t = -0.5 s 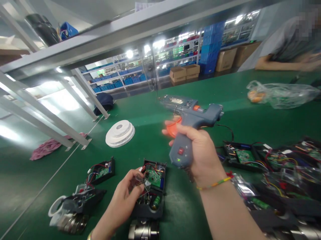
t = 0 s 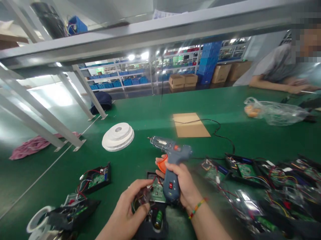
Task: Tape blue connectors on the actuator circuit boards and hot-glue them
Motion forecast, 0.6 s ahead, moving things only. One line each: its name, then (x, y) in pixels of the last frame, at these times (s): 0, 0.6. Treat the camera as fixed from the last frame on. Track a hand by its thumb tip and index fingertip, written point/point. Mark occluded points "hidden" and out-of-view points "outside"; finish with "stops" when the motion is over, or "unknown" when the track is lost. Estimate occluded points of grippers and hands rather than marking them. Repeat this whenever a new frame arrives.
black valve actuator with wired circuit board: (155, 207) (159, 199)
left hand: (146, 202)/(150, 182) (149, 196)/(159, 187)

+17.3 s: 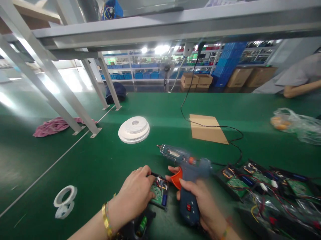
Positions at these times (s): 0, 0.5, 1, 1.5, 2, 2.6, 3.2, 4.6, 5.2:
blue-gray hot glue gun with orange trigger: (190, 172) (174, 164) (174, 165) (173, 165) (174, 164) (175, 164) (176, 163) (187, 179) (185, 179)
black valve actuator with wired circuit board: (150, 203) (152, 197) (155, 196) (155, 197) (155, 195) (155, 196) (152, 195) (160, 205) (160, 205)
left hand: (153, 193)/(156, 186) (152, 211)/(154, 201) (148, 192)/(149, 189) (147, 187)/(147, 189) (145, 188)/(147, 187) (146, 192)/(149, 196) (145, 198)/(148, 202) (148, 208)/(153, 205) (148, 207)/(153, 204)
right hand: (178, 177)/(173, 169) (166, 172)/(164, 165) (166, 171)/(164, 165) (166, 171)/(162, 165) (167, 170)/(163, 164) (168, 168)/(165, 163) (169, 166)/(167, 160) (188, 202)/(189, 203) (188, 201)/(185, 197)

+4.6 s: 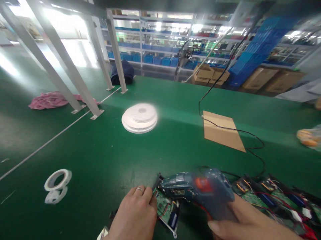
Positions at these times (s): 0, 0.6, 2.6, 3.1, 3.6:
right hand: (206, 225)/(201, 219) (205, 221)/(196, 208) unknown

